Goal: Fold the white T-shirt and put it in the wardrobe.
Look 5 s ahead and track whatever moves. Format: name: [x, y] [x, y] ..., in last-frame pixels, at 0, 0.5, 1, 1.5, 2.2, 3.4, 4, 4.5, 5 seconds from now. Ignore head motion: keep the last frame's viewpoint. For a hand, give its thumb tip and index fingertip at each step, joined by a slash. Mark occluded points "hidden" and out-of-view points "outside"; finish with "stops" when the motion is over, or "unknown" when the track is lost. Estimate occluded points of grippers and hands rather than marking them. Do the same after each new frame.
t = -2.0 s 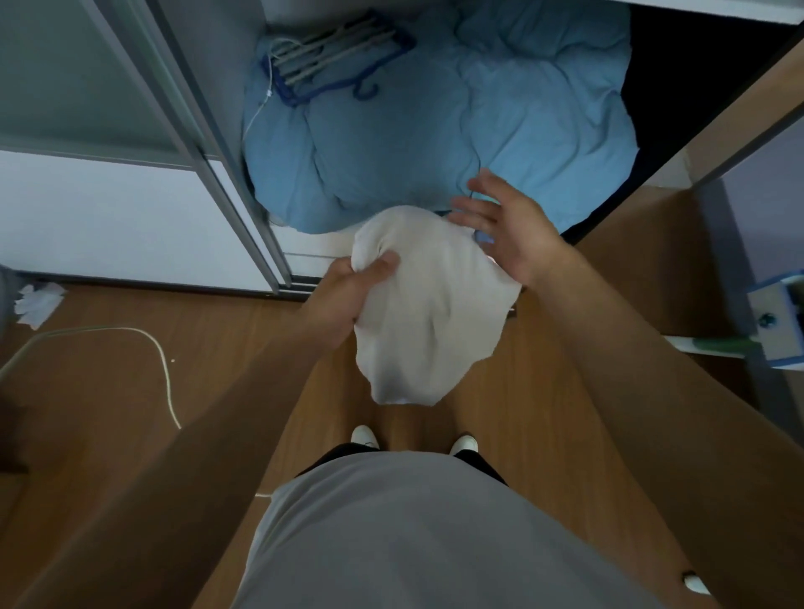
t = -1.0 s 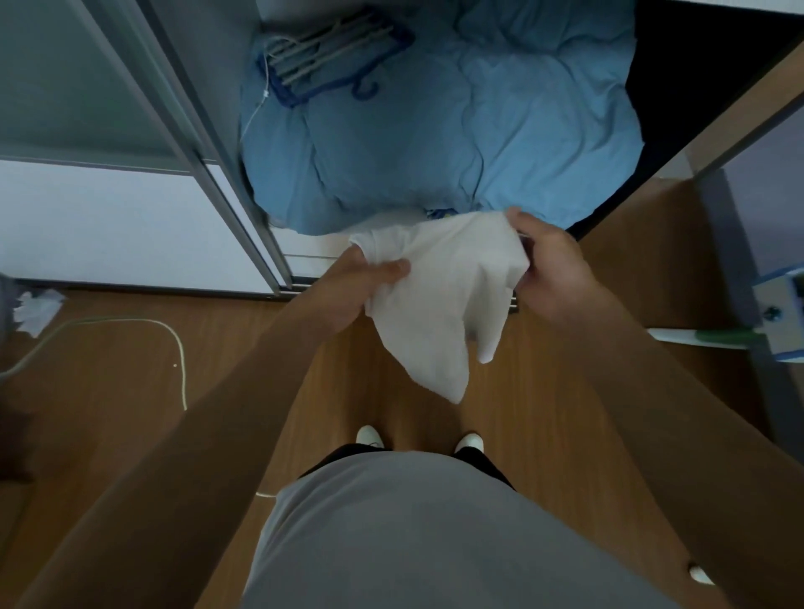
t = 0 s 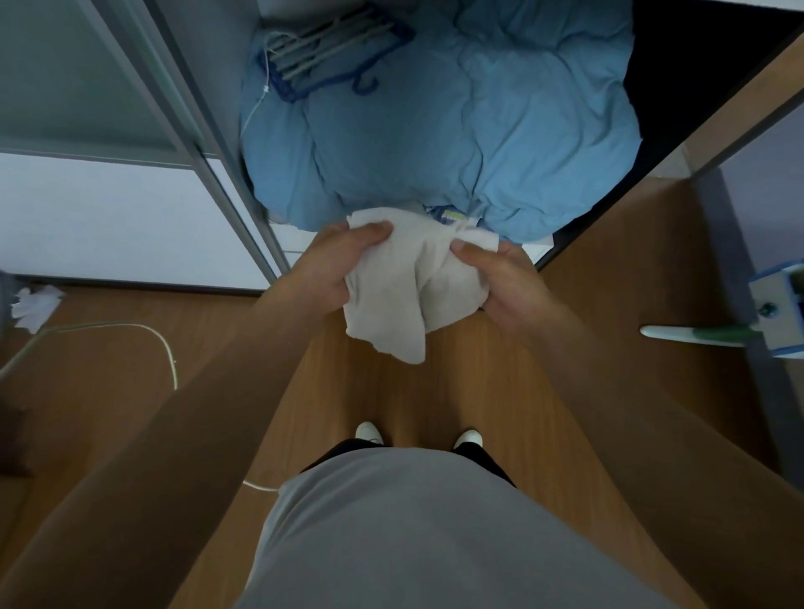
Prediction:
white T-shirt: [412, 279] [415, 307] [393, 324] [430, 324] [425, 292] [406, 298] [421, 279] [418, 158] outside
left hand: [392, 220]/[378, 227] [370, 237]/[390, 228] [378, 254]/[377, 254] [366, 291]/[372, 267] [369, 223]/[368, 242] [334, 233]/[337, 246] [368, 277]/[370, 241] [313, 158]/[334, 134] outside
right hand: [453, 244]/[445, 239] [477, 244]/[488, 228] [427, 297]/[442, 304] [442, 283]/[460, 300] [498, 210]/[467, 221] [472, 253]/[477, 239] [496, 279]/[480, 260] [506, 161]/[498, 132] outside

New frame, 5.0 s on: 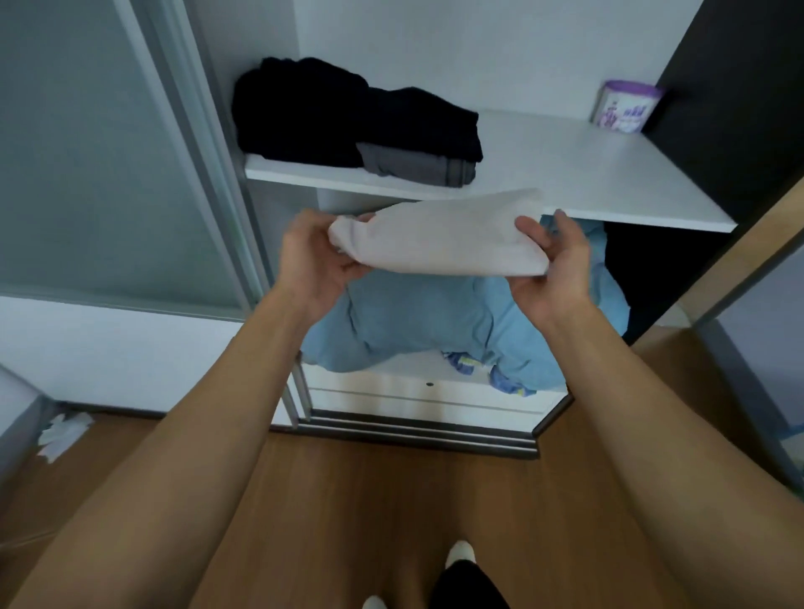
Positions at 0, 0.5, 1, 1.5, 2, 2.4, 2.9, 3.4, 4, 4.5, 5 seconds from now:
white T-shirt: [442, 237] [430, 122] [423, 112] [407, 122] [405, 114] [410, 108] [430, 94] [427, 82] [430, 75] [429, 74] [419, 68]
pile of black clothes: [299, 113] [299, 113] [299, 113] [299, 113] [299, 113] [297, 116] [319, 104] [322, 94] [325, 89] [329, 79] [308, 55]
stack of folded grey and black clothes: [421, 138] [421, 138] [421, 138] [421, 138] [421, 138] [400, 153] [425, 134] [421, 124] [427, 114] stops
left hand: [341, 223]/[359, 231] [362, 122]/[359, 94] [368, 89]/[363, 82] [391, 95]/[395, 101] [367, 95]/[369, 84] [342, 114]/[321, 89] [355, 107]/[343, 83] [355, 102]/[347, 81] [368, 108]/[348, 79] [362, 107]/[352, 86] [256, 134]/[263, 133]
right hand: [539, 219]/[513, 225] [494, 71]/[480, 115] [475, 115]/[473, 120] [426, 107]/[429, 112] [445, 113]/[457, 115] [374, 104]/[400, 100] [411, 86]/[425, 85] [393, 131]/[397, 84] [406, 122]/[408, 75] [407, 114]/[408, 82] [315, 64]/[305, 57]

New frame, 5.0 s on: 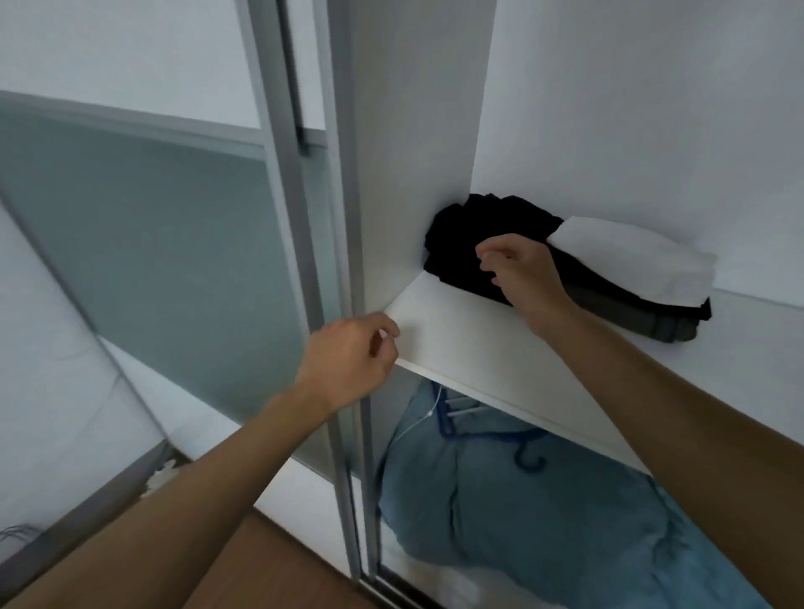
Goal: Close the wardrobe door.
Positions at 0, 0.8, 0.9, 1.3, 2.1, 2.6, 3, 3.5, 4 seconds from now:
sliding wardrobe door with frosted glass: [327, 283] [334, 299] [341, 304] [393, 323] [603, 419] [782, 483] outside outside outside
left hand: [386, 340]/[396, 333] [355, 344]/[348, 340] [373, 337]/[361, 343] [488, 366]/[467, 375] outside outside outside outside outside
right hand: [484, 256]/[473, 249] [342, 244]/[359, 242] [361, 250]/[376, 248] [491, 284]/[495, 269] outside outside outside outside outside

